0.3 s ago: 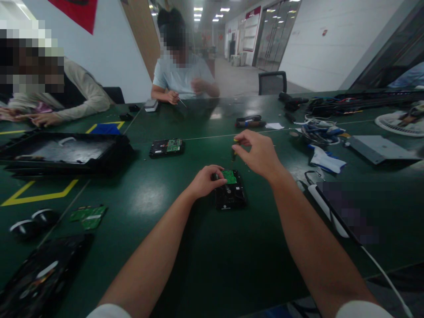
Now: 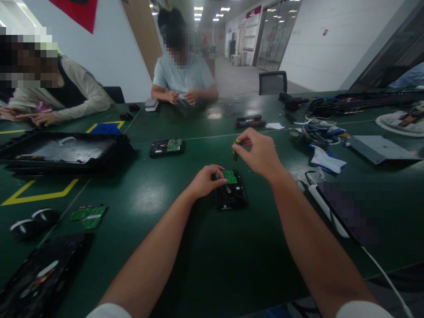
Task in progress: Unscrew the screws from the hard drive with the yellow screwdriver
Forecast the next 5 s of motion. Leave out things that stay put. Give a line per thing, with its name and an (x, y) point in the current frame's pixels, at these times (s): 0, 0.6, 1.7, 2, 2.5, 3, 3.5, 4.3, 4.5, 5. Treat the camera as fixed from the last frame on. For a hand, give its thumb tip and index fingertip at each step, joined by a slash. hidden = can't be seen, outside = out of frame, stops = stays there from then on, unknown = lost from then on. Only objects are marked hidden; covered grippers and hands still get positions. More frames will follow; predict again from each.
right hand: (235, 146)/(237, 142) (237, 146)/(235, 141) (236, 147)/(234, 142) (236, 146)/(234, 142) (236, 146)/(235, 143) (237, 145)/(235, 142) (239, 145)/(236, 142) (232, 147)/(240, 148) (231, 148)/(239, 149) (227, 141)/(226, 150)

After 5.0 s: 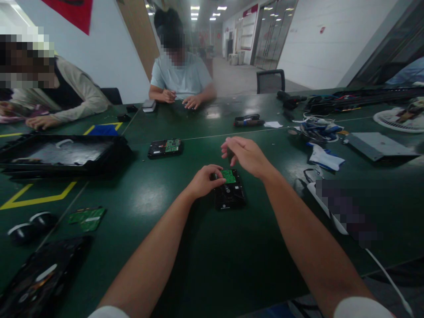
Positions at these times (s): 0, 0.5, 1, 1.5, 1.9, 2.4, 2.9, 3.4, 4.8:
right hand: (225, 140)/(223, 150) (224, 141)/(226, 150) (227, 137)/(226, 150) (227, 139)/(231, 146) (234, 132)/(229, 147) (229, 138)/(230, 149) (227, 141)/(230, 148) (226, 140)/(230, 151) (230, 136)/(229, 150)

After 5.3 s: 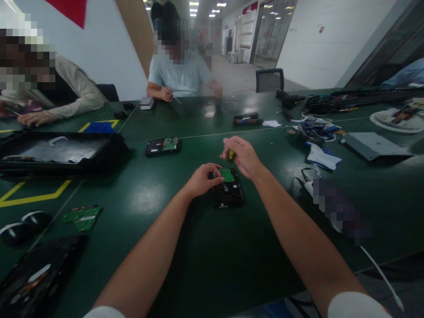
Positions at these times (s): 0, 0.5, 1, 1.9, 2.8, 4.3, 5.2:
right hand: (224, 139)/(228, 147) (223, 139)/(231, 141) (227, 143)/(222, 137) (229, 143)/(229, 139) (229, 144)/(230, 140) (232, 142)/(230, 139) (234, 141)/(230, 139)

